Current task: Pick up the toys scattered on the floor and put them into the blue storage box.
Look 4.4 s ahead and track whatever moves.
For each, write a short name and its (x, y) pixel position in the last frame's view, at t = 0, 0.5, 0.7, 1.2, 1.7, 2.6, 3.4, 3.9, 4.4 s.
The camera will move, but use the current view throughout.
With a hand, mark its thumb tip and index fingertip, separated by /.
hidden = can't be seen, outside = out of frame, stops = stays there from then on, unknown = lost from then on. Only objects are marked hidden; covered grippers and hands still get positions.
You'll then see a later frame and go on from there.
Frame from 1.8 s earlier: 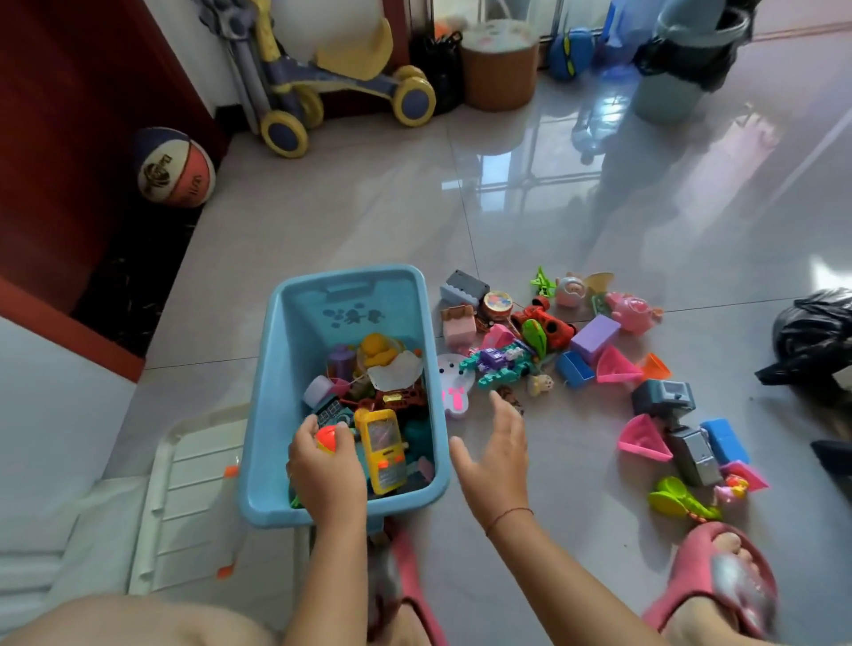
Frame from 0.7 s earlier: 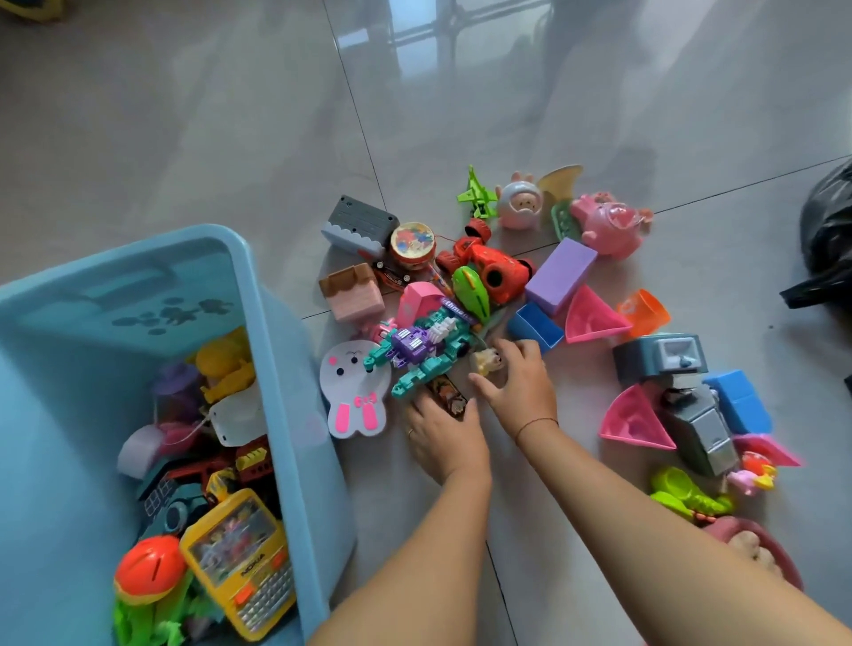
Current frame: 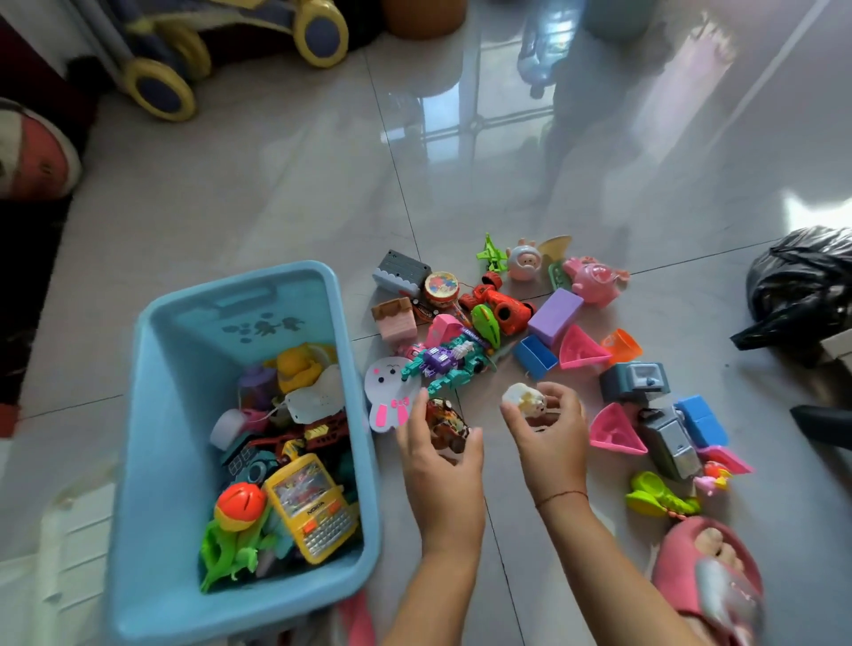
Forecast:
brown patterned toy car: (447, 425) (356, 456) (312, 472) hidden hidden hidden hidden hidden hidden
small cream animal figure: (524, 400) (290, 497) (330, 512) hidden hidden hidden hidden hidden hidden
pink triangular toy tray: (615, 432) (615, 432) (615, 432) (615, 432) (592, 441) (237, 402) (200, 470) stops
lime green plastic toy: (660, 497) (660, 497) (660, 497) (644, 491) (625, 486) (355, 432) (336, 485) stops
gray toy stove: (668, 444) (668, 444) (668, 444) (668, 444) (668, 444) (668, 444) (668, 444) (596, 438) (493, 467)
flat pink toy piece: (726, 459) (726, 459) (726, 459) (726, 459) (726, 459) (726, 459) hidden hidden (539, 466)
small pink and yellow figurine: (712, 480) (712, 480) (712, 480) (712, 480) (712, 480) (712, 480) hidden hidden (530, 485)
blue rounded block: (700, 422) (700, 422) (700, 422) (700, 422) (700, 422) (700, 422) (700, 422) (642, 407) (543, 428)
left hand: (477, 426)/(426, 384) (289, 473)/(161, 467) (452, 468)/(363, 414) (603, 462)/(594, 410) (581, 449)/(572, 445) (251, 452)/(247, 462) (577, 415)/(547, 375) (593, 440)/(560, 395) (510, 494)/(484, 419)
right hand: (502, 401)/(532, 385) (304, 488)/(346, 415) (505, 467)/(549, 430) (620, 490)/(669, 474) (606, 485)/(638, 469) (310, 470)/(357, 420) (664, 431)/(730, 412) (590, 429)/(632, 397) (518, 485)/(553, 438)

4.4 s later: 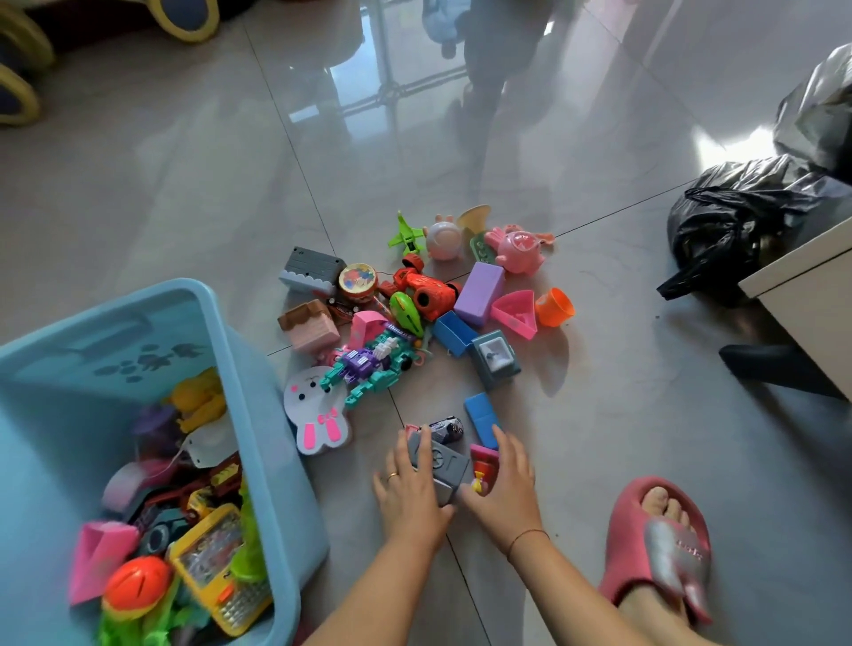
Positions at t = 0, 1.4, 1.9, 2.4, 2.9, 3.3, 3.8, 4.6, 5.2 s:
gray toy stove: (441, 465) (127, 426) stops
small pink and yellow figurine: (479, 478) (206, 419) (206, 419) (206, 419) hidden hidden hidden hidden hidden
blue rounded block: (482, 418) (470, 411) (473, 423) (397, 395) (156, 420) (191, 478) stops
black and white toy car: (445, 430) (445, 430) (453, 430) (353, 366) (61, 428) (158, 451) stops
small pale pink toy chair: (413, 432) (413, 432) (413, 432) (413, 432) (413, 432) (413, 432) (409, 441) (441, 455) (395, 377)
white and pink bunny case: (317, 409) (317, 409) (317, 409) (317, 409) (317, 409) (317, 409) (317, 409) (311, 400) (191, 431)
left hand: (458, 494)/(419, 421) (294, 419)/(276, 385) (450, 494)/(438, 446) (361, 377)/(324, 349) (72, 430)/(10, 425) (290, 386)/(238, 353) (363, 428)/(300, 418) (362, 413)/(315, 383) (266, 455)/(158, 430)
right hand: (462, 484)/(495, 426) (443, 436)/(466, 386) (469, 436)/(479, 392) (373, 408)/(400, 353) (124, 458)/(139, 367) (375, 446)/(403, 389) (398, 452)/(413, 419) (432, 464)/(444, 449) (375, 389)/(403, 368)

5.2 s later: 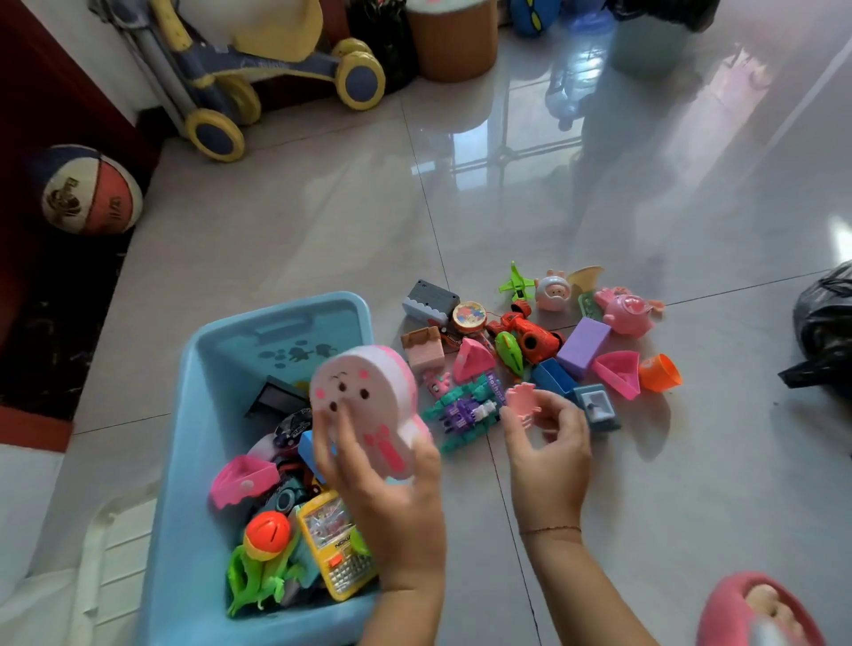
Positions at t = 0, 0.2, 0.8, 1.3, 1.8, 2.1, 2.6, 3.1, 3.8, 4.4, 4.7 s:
small pale pink toy chair: (522, 401) (349, 425) (345, 407) hidden hidden hidden hidden hidden hidden hidden hidden
white and pink bunny case: (369, 406) (281, 363) (328, 354) stops
teal and purple robot toy: (465, 412) (465, 412) (465, 412) (465, 412) (491, 412) (521, 393) (225, 391) (257, 397) stops
gray-blue toy sink: (595, 409) (595, 409) (595, 409) (595, 409) (579, 414) (589, 430) (334, 471) (291, 547) (291, 547) (291, 547) hidden
small pink character toy: (439, 384) (439, 384) (439, 384) (439, 384) (439, 384) (439, 384) (439, 384) (439, 384) (465, 392) (480, 396) (279, 393)
small open blue toy bin: (554, 380) (554, 380) (554, 380) (554, 380) (554, 380) (554, 380) (554, 380) (554, 380) (552, 379) (564, 409) (397, 396)
left hand: (426, 437)/(349, 400) (290, 370)/(271, 358) (287, 324)/(254, 350) (505, 359)/(468, 323) (492, 441)/(466, 392) (534, 423)/(487, 380) (265, 407)/(197, 411) (300, 393)/(242, 376) (476, 387)/(447, 357) (492, 402)/(482, 377) (303, 386)/(272, 371)
right hand: (503, 408)/(530, 395) (340, 435)/(356, 417) (339, 438)/(341, 400) (525, 403)/(559, 372) (567, 426)/(591, 389) (580, 429)/(619, 408) (339, 495)/(328, 427) (424, 474)/(415, 438) (544, 396)/(561, 368) (556, 427)/(567, 418) (401, 423)/(407, 409)

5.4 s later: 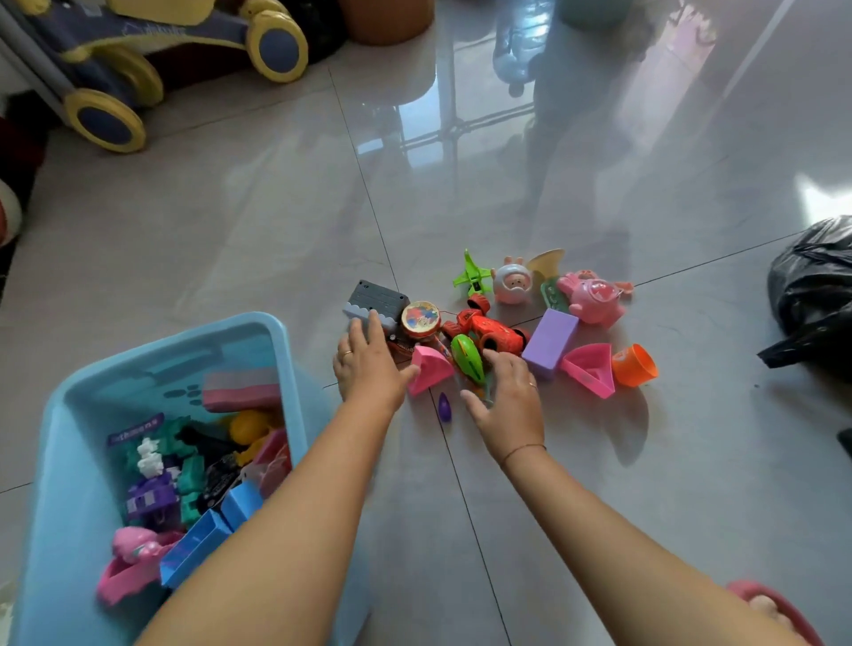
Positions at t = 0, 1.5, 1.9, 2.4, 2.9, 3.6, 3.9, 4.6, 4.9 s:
pink triangular toy tray: (430, 369) (430, 369) (452, 382) (446, 402) (143, 440) (150, 549) stops
light teal toy candle: (482, 399) (482, 399) (480, 413) (532, 436) (271, 442) (248, 569) stops
small purple toy eggplant: (443, 408) (443, 408) (443, 408) (443, 408) (443, 408) (448, 414) (450, 416) (149, 442) (92, 584)
rattle drum with handle: (421, 320) (421, 320) (421, 320) (421, 320) (421, 320) (421, 320) (432, 330) (214, 355) (152, 485)
left hand: (417, 361)/(368, 307) (260, 368)/(193, 341) (471, 403)/(435, 348) (466, 418)/(423, 376) (197, 436)/(74, 441) (464, 427)/(450, 395) (450, 420)/(445, 413) (163, 439)/(142, 437) (118, 573)/(110, 583)
right hand: (463, 390)/(484, 352) (373, 407)/(400, 356) (470, 411)/(476, 365) (527, 453)/(536, 421) (250, 503)/(248, 473) (489, 400)/(505, 373) (483, 402)/(493, 402) (308, 492)/(308, 486) outside

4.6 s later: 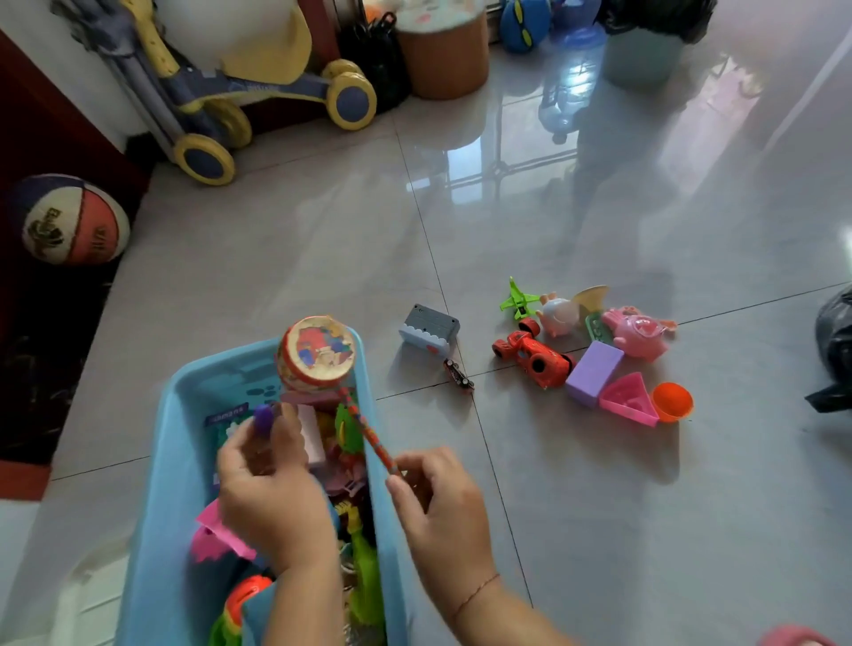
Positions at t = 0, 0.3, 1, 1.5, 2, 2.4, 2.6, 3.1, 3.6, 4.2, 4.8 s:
small purple toy eggplant: (265, 421) (192, 546) hidden hidden hidden hidden hidden hidden hidden hidden hidden
rattle drum with handle: (317, 354) (256, 460) (337, 473) stops
red toy vehicle: (535, 358) (535, 358) (535, 358) (533, 353) (488, 412) (241, 424) (198, 476) (213, 462) (209, 470) stops
pink triangular toy tray: (630, 400) (630, 400) (630, 400) (623, 402) (569, 443) (352, 464) (302, 508) (303, 538) (306, 526) stops
purple rectangular block: (594, 373) (594, 373) (594, 373) (594, 373) (594, 373) (594, 373) (594, 373) (594, 373) (594, 373) (584, 405) (278, 364)
orange toy cup: (671, 402) (671, 402) (671, 402) (671, 402) (671, 402) (671, 402) (671, 402) (671, 402) (671, 402) (648, 431) (438, 460)
left hand: (276, 419)/(256, 417) (216, 537)/(204, 547) (510, 370)/(486, 333) (550, 383)/(555, 352) (507, 440)/(498, 398) (277, 450)/(229, 419) (217, 486)/(203, 463) (233, 469)/(231, 449) (532, 378)/(497, 334) (584, 436)/(558, 405) (286, 404)/(247, 351)
right hand: (387, 477)/(388, 471) (299, 622)/(287, 616) (547, 418)/(571, 382) (621, 426)/(630, 422) (555, 456)/(564, 460) (340, 493)/(353, 484) (306, 517)/(301, 502) (319, 561)/(308, 525) (624, 440)/(661, 403) (631, 436)/(651, 413) (417, 477)/(447, 422)

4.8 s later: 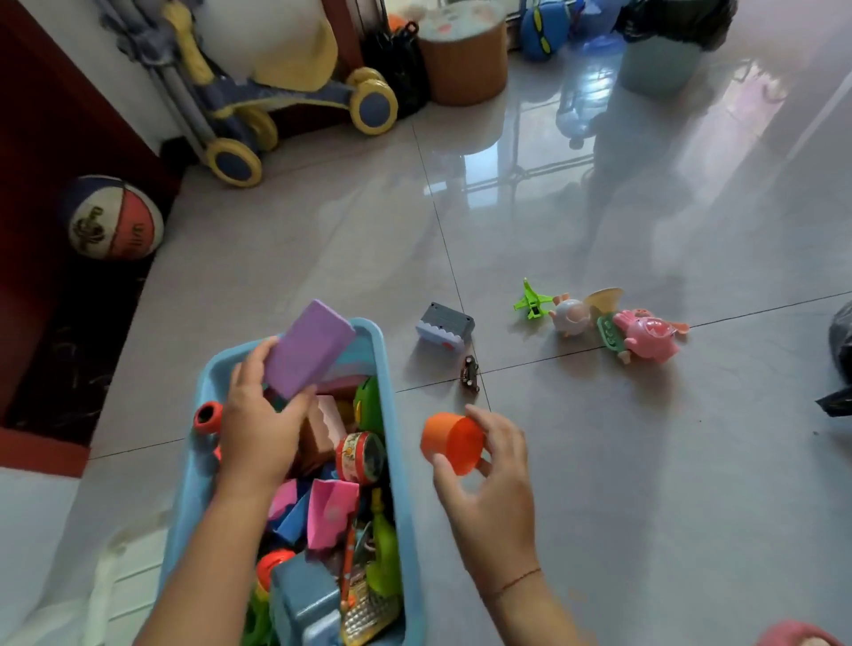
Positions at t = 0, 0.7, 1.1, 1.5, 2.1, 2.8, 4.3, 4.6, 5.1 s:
purple rectangular block: (309, 349) (340, 363) stops
orange toy cup: (453, 442) (289, 498) stops
small black toy car: (470, 373) (470, 373) (470, 373) (473, 367) (407, 363) (306, 398) (341, 409) hidden hidden
pink pig toy: (647, 334) (647, 334) (647, 334) (635, 331) (483, 467) (210, 639) stops
gray and pale blue toy house block: (445, 326) (445, 326) (445, 326) (445, 326) (445, 326) (445, 326) (493, 362) (358, 440) (246, 539)
green and yellow toy trumpet: (608, 320) (608, 320) (608, 320) (608, 320) (608, 320) (608, 320) (605, 404) (491, 404) (325, 432)
left hand: (315, 387)/(281, 337) (329, 350)/(314, 339) (484, 345)/(458, 328) (487, 381)/(481, 357) (412, 379)/(418, 370) (308, 412)/(298, 402) (510, 389)/(487, 336) (406, 461)/(330, 384) (253, 545)/(197, 536)
right hand: (434, 455)/(462, 406) (401, 473)/(405, 427) (595, 366)/(620, 325) (624, 354)/(636, 317) (449, 480)/(496, 432) (262, 623)/(288, 539) (587, 439)/(599, 417) (476, 447)/(489, 422) (318, 497)/(317, 440)

